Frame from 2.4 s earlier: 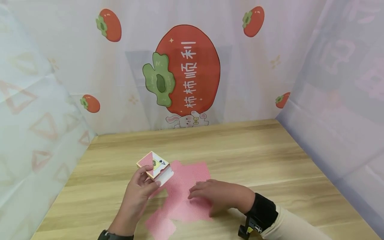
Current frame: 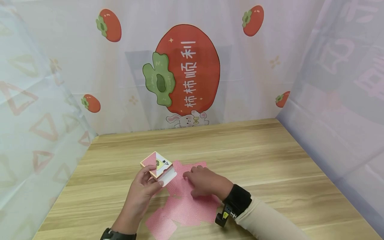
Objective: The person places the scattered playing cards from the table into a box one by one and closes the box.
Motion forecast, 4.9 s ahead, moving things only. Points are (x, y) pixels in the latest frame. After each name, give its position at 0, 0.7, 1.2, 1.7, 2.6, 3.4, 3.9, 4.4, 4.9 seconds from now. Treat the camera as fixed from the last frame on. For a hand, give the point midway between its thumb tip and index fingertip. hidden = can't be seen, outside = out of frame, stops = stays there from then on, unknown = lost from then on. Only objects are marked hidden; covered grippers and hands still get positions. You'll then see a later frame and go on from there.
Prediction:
playing card box: (157, 165) (157, 165) (158, 165) (158, 164) (160, 164) (169, 148) (172, 147) stops
pink-backed playing card: (190, 186) (189, 189) (189, 191) (187, 193) (205, 176) (211, 162) (205, 157) (200, 158) (193, 158)
left hand: (156, 176) (157, 176) (157, 176) (157, 176) (160, 176) (169, 160) (173, 158) (175, 158) (176, 158)
right hand: (186, 187) (186, 192) (185, 192) (183, 194) (199, 179) (204, 159) (200, 156) (194, 158) (189, 158)

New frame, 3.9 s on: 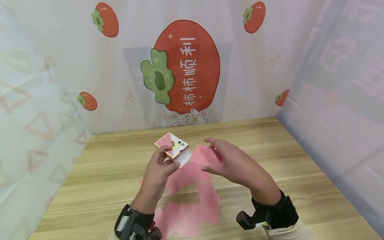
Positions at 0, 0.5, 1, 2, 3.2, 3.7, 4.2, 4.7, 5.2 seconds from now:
playing card box: (172, 146) (173, 147) (173, 146) (172, 147) (175, 147) (167, 147) (152, 154) (148, 158) (145, 160)
pink-backed playing card: (206, 157) (200, 158) (193, 158) (187, 157) hidden hidden hidden hidden hidden
left hand: (173, 157) (175, 158) (176, 158) (176, 158) (177, 160) (168, 160) (153, 166) (148, 169) (145, 171)
right hand: (201, 156) (195, 158) (189, 158) (182, 160) (183, 151) (205, 156) (216, 173) (217, 176) (191, 182)

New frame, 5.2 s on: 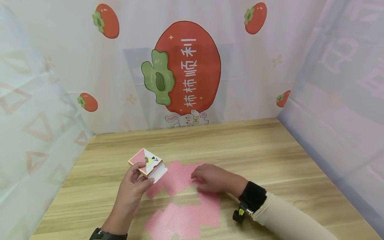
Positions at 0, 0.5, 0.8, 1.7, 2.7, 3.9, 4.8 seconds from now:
playing card box: (145, 162) (143, 162) (144, 163) (145, 162) (149, 160) (153, 161) (159, 163)
pink-backed playing card: hidden (177, 181) (172, 182) (189, 182) (192, 185) (200, 188) (187, 172)
pink-backed playing card: (202, 173) (202, 173) (202, 173) (205, 167) (210, 168) hidden hidden
left hand: (146, 173) (145, 173) (146, 173) (146, 173) (150, 170) (154, 173) (160, 175)
right hand: (192, 184) (165, 186) (155, 188) (190, 183) (191, 187) (195, 189) (181, 174)

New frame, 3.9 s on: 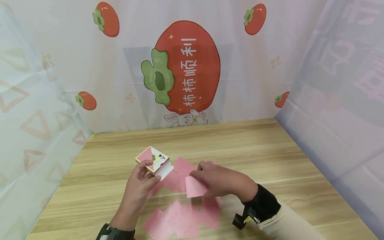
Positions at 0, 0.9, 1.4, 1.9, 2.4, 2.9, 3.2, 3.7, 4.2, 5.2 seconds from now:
playing card box: (152, 160) (158, 162) (162, 162) (160, 162) (163, 159) (166, 155) (166, 155) (166, 155) (169, 155) (170, 156)
pink-backed playing card: (199, 187) (186, 171) (181, 173) (179, 172) (178, 169) (180, 164) (179, 164) (176, 164) hidden hidden
left hand: (153, 172) (159, 174) (163, 174) (162, 172) (165, 170) (168, 165) (169, 165) (168, 166) (170, 168) (171, 169)
right hand: (193, 188) (180, 173) (176, 174) (173, 173) (172, 168) (174, 164) (172, 164) (171, 163) (175, 159) (175, 160)

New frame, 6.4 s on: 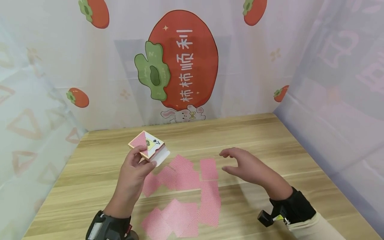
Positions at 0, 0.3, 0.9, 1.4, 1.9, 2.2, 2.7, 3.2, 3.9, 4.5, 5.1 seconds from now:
playing card box: (147, 145) (143, 150) (140, 157) (138, 157) (142, 156) (147, 155) (150, 155) (151, 155) (151, 156) (158, 153) (164, 153)
pink-backed playing card: hidden hidden hidden hidden (188, 156) (188, 156) (184, 159) (184, 167) (185, 186) (193, 190) (199, 169)
pink-backed playing card: (157, 225) (157, 225) (157, 225) (160, 218) (163, 220) stops
pink-backed playing card: (187, 220) (187, 220) (185, 221) (192, 202) (199, 207) stops
left hand: (148, 157) (144, 162) (141, 168) (139, 168) (143, 167) (148, 165) (151, 166) (152, 166) (152, 167) (159, 164) (164, 164)
right hand: (219, 163) (220, 181) (185, 234) (177, 207) (195, 173) (195, 158) (177, 162) (176, 170) (179, 188) (186, 192) (194, 171)

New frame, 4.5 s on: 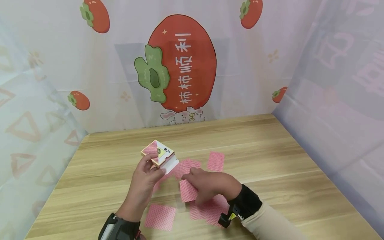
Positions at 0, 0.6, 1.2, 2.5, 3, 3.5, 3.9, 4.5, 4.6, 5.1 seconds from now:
playing card box: (158, 154) (163, 154) (165, 154) (167, 156) (168, 156) (167, 156) (168, 156) (173, 158) (174, 159) (165, 154)
pink-backed playing card: (192, 190) (198, 169) (195, 164) (187, 166) (184, 167) (185, 168) (182, 169) hidden hidden hidden
left hand: (158, 164) (163, 165) (166, 166) (170, 167) (172, 169) (171, 167) (171, 168) (175, 171) (176, 172) (166, 165)
right hand: (185, 192) (193, 171) (189, 167) (181, 167) (178, 168) (182, 178) (180, 176) (184, 171) (185, 170) (185, 175)

